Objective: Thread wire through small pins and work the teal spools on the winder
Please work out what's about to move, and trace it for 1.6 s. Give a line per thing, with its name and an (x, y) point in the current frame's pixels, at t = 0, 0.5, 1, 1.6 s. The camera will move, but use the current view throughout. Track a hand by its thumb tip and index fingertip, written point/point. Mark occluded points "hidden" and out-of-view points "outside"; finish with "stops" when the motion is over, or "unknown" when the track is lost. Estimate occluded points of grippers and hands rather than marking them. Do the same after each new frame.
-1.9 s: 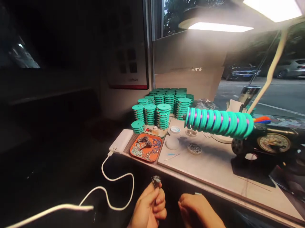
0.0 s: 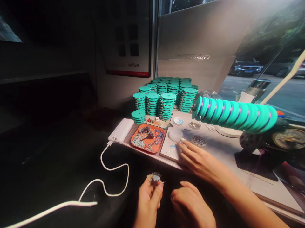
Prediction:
left hand: (165, 182)/(162, 185) (163, 183)/(159, 183) (161, 186)/(156, 179) (162, 183)/(163, 188)
right hand: (190, 163)/(176, 162) (175, 151)/(171, 162) (174, 151)/(172, 156) (172, 188)/(168, 187)

